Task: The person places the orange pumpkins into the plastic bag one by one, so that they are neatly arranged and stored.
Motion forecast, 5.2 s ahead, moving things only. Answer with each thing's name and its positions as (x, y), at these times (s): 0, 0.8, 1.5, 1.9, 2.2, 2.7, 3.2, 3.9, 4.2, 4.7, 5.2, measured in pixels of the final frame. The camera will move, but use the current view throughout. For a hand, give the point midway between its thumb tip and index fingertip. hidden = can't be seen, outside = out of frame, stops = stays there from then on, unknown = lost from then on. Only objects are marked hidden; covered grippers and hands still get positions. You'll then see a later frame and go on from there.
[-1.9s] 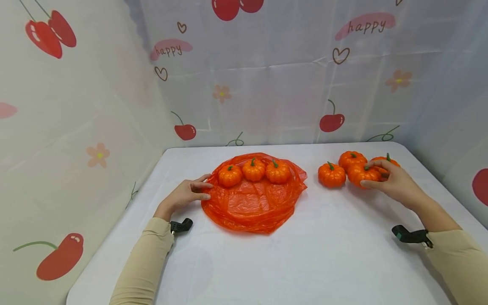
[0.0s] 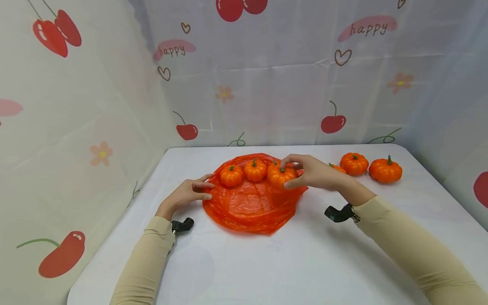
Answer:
small orange pumpkin: (283, 177) (251, 180) (232, 182) (227, 186) (227, 190) (228, 194) stops
right hand: (285, 179) (254, 181) (235, 186) (229, 188) (228, 191) (230, 195) (238, 185) (267, 180) (283, 178) (307, 172) (329, 165)

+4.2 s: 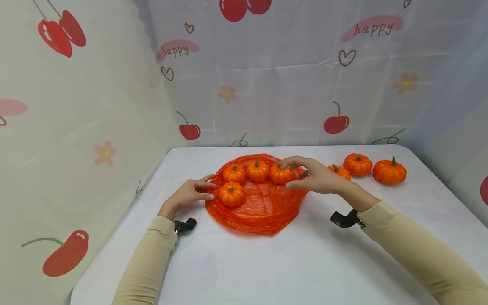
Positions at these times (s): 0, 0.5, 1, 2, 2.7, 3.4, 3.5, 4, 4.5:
small orange pumpkin: (338, 174) (338, 174) (338, 174) (336, 177) (332, 172) (311, 169) (307, 169) (288, 173) (265, 179)
right hand: (286, 179) (311, 173) (332, 166) (337, 177) (332, 172) (313, 170) (309, 170) (290, 176) (270, 180)

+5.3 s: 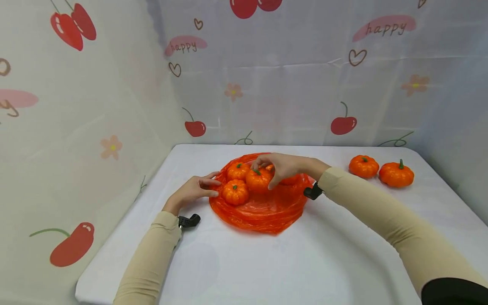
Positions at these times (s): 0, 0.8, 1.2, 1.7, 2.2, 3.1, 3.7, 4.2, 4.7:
right hand: (262, 180) (264, 186) (264, 181) (281, 176) (302, 176) (355, 178) (396, 163) (398, 162) (399, 169)

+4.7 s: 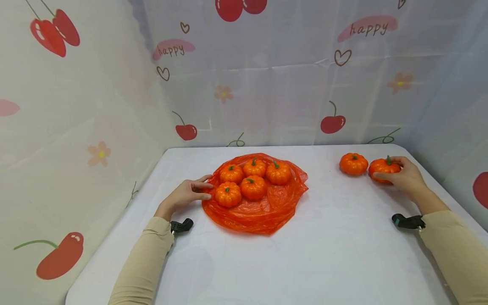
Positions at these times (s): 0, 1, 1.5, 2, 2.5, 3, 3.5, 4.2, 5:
orange pumpkin with long stem: (384, 170) (371, 158) (351, 158) (330, 164) (309, 175) (291, 178) (279, 181) (278, 188) (280, 190)
right hand: (387, 165) (371, 154) (350, 155) (330, 162) (309, 176) (292, 180) (280, 181) (279, 188) (286, 174)

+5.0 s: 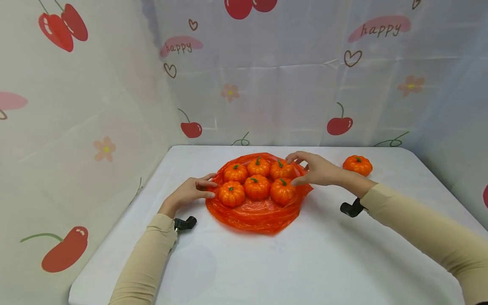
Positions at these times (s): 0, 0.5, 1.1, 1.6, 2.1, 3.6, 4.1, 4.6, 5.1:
small orange pumpkin: (358, 166) (358, 166) (358, 166) (358, 166) (357, 167) (339, 162) (316, 166) (294, 175) (274, 186)
right hand: (291, 175) (316, 163) (344, 154) (352, 155) (353, 158) (334, 158) (313, 165) (291, 175) (271, 184)

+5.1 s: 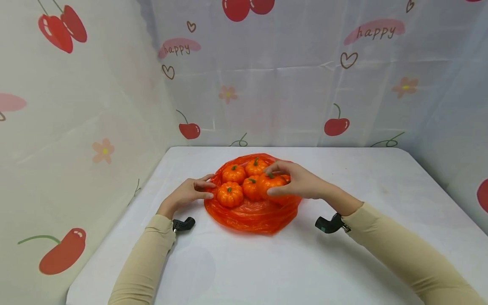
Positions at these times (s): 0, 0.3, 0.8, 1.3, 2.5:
small orange pumpkin: (271, 186) (261, 191) (257, 197) (256, 202) (255, 205)
right hand: (269, 185) (259, 191) (254, 200) (255, 208) (270, 199)

